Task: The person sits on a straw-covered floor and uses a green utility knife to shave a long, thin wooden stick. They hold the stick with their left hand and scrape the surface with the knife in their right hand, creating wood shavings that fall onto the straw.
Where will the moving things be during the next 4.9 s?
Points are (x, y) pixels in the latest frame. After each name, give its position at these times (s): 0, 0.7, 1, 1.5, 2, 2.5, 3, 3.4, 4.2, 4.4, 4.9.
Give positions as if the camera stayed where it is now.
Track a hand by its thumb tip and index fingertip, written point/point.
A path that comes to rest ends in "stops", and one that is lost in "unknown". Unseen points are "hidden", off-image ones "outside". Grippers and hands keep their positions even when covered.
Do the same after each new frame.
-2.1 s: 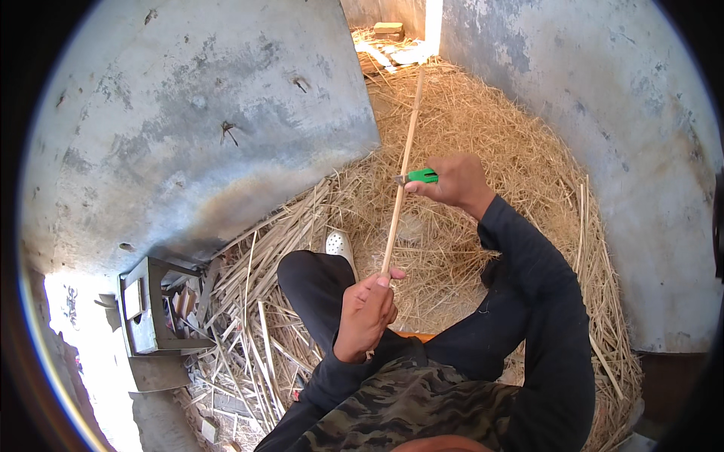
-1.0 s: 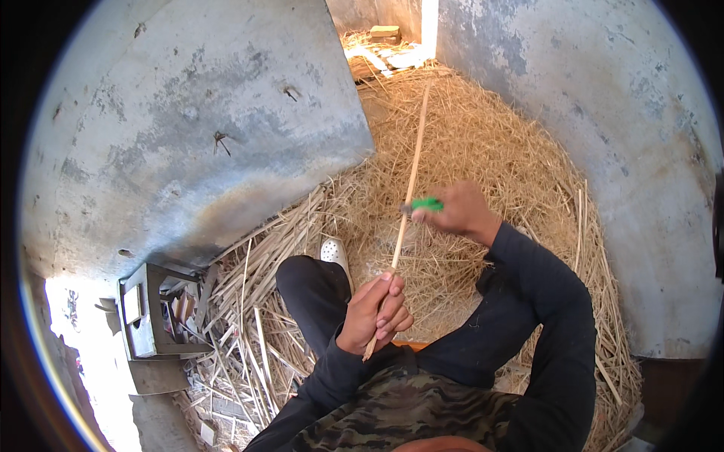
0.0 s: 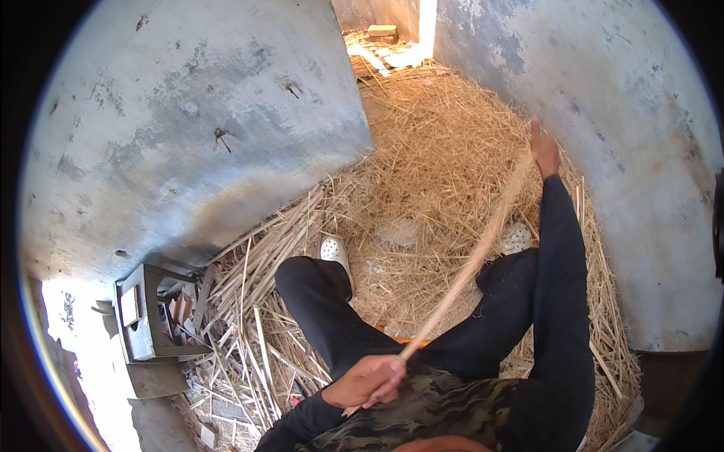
long thin wooden stick: (466, 275) (387, 212) (407, 223) (410, 238) (407, 211) (399, 226) (401, 234) (422, 257) (430, 232) (438, 236) (424, 228)
green utility knife: (411, 231) (407, 232) (435, 171) (513, 149) (432, 183) (424, 181) (432, 167) (440, 167) (457, 166) (468, 149) (464, 166)
left hand: (393, 347)/(391, 369) (387, 283)/(396, 302) (403, 307)/(406, 324) (388, 332)/(394, 344) (401, 294)/(407, 305) (397, 309)/(399, 317) (391, 304)/(393, 312) (376, 359)/(376, 365) (424, 302)/(424, 307) (430, 310)/(428, 313) (409, 311)/(411, 313)
right hand: (520, 121)/(530, 150) (396, 244)/(422, 225) (419, 181)/(447, 172) (503, 134)/(516, 159) (414, 205)/(445, 199) (409, 206)/(442, 186) (421, 185)/(445, 160) (454, 165)/(473, 155) (443, 175)/(470, 168) (451, 157)/(478, 155) (460, 141)/(473, 181)

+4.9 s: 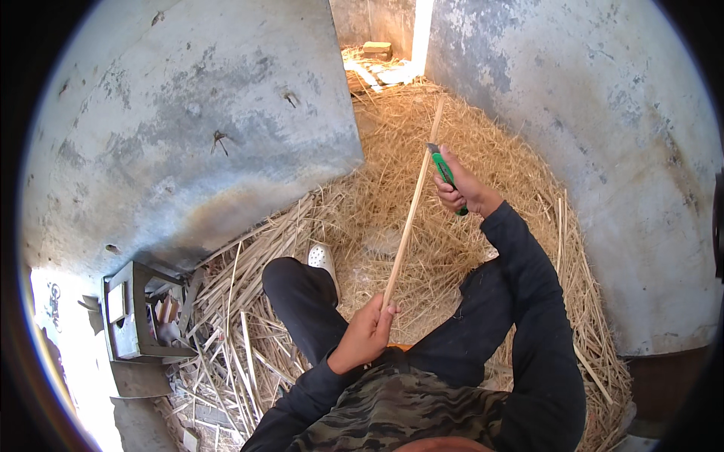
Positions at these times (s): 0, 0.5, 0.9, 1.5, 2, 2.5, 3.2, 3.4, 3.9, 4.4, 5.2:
long thin wooden stick: (407, 229) (397, 223) (400, 223) (407, 230) (386, 210) (390, 221) (391, 217) (389, 213) (392, 217) (402, 214) (409, 234)
green utility knife: (446, 174) (420, 198) (425, 187) (448, 151) (402, 240) (417, 190) (424, 196) (408, 222) (422, 184) (443, 174) (449, 153)
left hand: (393, 307)/(395, 310) (388, 291)/(392, 287) (387, 296)/(393, 294) (396, 306)/(401, 306) (372, 262)/(387, 279) (375, 272)/(384, 290) (385, 291)/(391, 306) (386, 288)/(391, 303) (388, 301)/(391, 312) (388, 294)/(394, 304) (397, 314)/(399, 316)
right hand: (442, 150)/(454, 188) (401, 224)/(429, 217) (401, 209)/(423, 207) (428, 155)/(459, 165) (391, 246)/(414, 236) (396, 210)/(424, 208) (408, 210)/(433, 206) (395, 239)/(424, 222) (406, 193)/(437, 185) (430, 151)/(445, 187) (424, 165)/(435, 163)

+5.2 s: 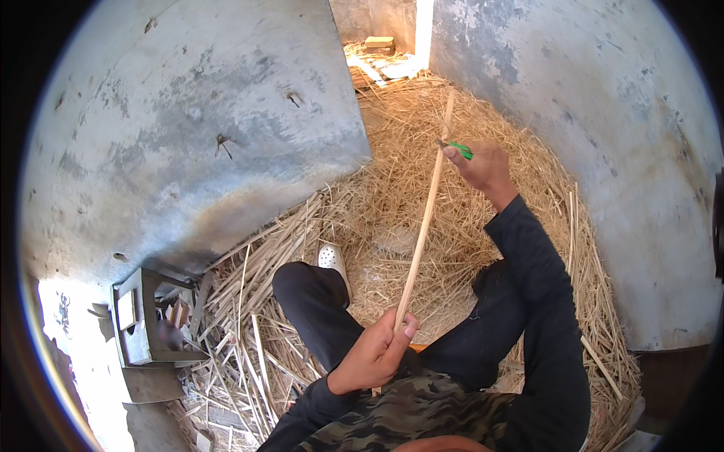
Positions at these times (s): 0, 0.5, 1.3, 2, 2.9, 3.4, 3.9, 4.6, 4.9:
long thin wooden stick: (422, 237) (395, 212) (416, 218) (411, 228) (399, 232) (397, 213) (388, 222) (394, 224) (401, 234)
green utility knife: (460, 150) (415, 219) (447, 164) (439, 185) (440, 170) (417, 204) (407, 231) (407, 256) (426, 202)
left hand: (411, 320)/(414, 322) (387, 296)/(384, 271) (396, 323)/(401, 299) (398, 302)/(412, 290) (386, 309)/(400, 298) (392, 303)/(398, 286) (376, 293)/(397, 284) (394, 303)/(407, 294) (400, 320)/(411, 309)
right hand: (435, 163)/(446, 160) (397, 244)/(427, 227) (431, 169)/(452, 174) (414, 209)/(444, 209) (419, 183)/(444, 189) (403, 214)/(430, 205) (394, 246)/(419, 230) (394, 269)/(409, 244) (407, 218)/(427, 214)

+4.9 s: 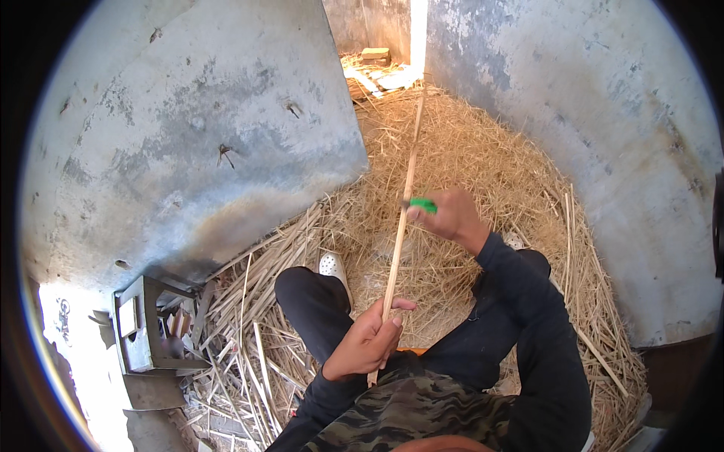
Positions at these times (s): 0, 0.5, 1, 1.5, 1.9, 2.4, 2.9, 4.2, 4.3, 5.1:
long thin wooden stick: (399, 235) (413, 245) (409, 240) (406, 248) (402, 246) (409, 251) (403, 240) (393, 232) (394, 230) (374, 252)
green utility knife: (423, 205) (449, 164) (438, 193) (444, 169) (431, 187) (445, 173) (424, 199) (409, 240) (412, 229) (561, 246)
left hand: (400, 318)/(411, 307) (404, 331)/(413, 325) (404, 333)/(410, 323) (399, 338)/(405, 330) (397, 337)/(403, 322) (398, 342)/(402, 330) (397, 314)/(404, 303) (383, 314)/(379, 287) (383, 317)/(379, 290) (362, 317)/(362, 285)
right hand: (405, 220)/(424, 217) (428, 173)/(447, 179) (418, 202)/(439, 203) (424, 175)/(451, 187) (413, 199)/(436, 202) (427, 179)/(449, 190) (402, 225)/(416, 217) (391, 259)/(411, 243) (397, 242)/(418, 232) (555, 246)/(551, 250)

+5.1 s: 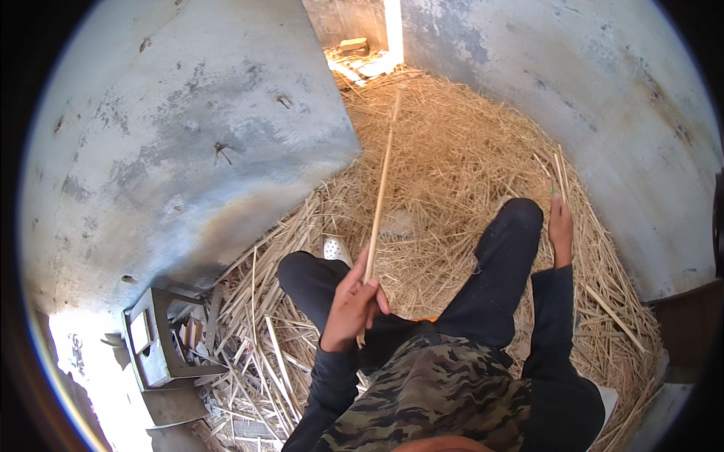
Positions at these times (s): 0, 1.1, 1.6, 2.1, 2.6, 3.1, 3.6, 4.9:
long thin wooden stick: (378, 215) (409, 190) (386, 180) (359, 173) hidden hidden hidden hidden
green utility knife: (555, 194) (504, 356) (504, 356) hidden hidden hidden hidden hidden
long machete: hidden (547, 351) (553, 350) (574, 302) (440, 195) (413, 200) (411, 218) (402, 224)
left hand: (374, 277)/(370, 249) (383, 148)/(391, 182) (348, 142)/(357, 148) (323, 122)/(344, 133) (341, 128)/(355, 151) (334, 135)/(350, 156) (339, 129)/(352, 152) (349, 131)/(361, 153)
right hand: (551, 200)/(547, 206) (516, 374)/(524, 385) (527, 371)/(529, 379) (550, 334)/(550, 340) (441, 247)/(446, 250) (409, 261)/(413, 264) (407, 268)/(411, 274) (407, 270)/(410, 272)

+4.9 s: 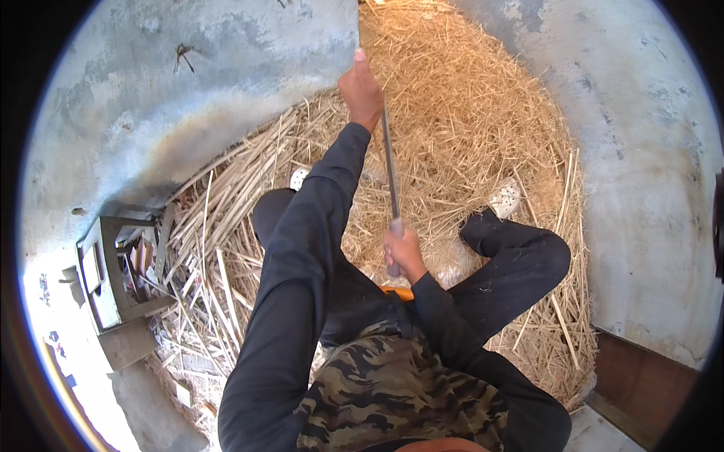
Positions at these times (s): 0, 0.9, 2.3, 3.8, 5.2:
long thin wooden stick: hidden hidden (369, 121) (373, 135) hidden
long machete: (391, 181) (404, 170) (405, 154) (394, 212) (385, 204)
left hand: (358, 54)/(366, 85) (344, 57)/(355, 87) (355, 48)/(355, 79) (359, 50)/(357, 81) (321, 52)/(329, 80)

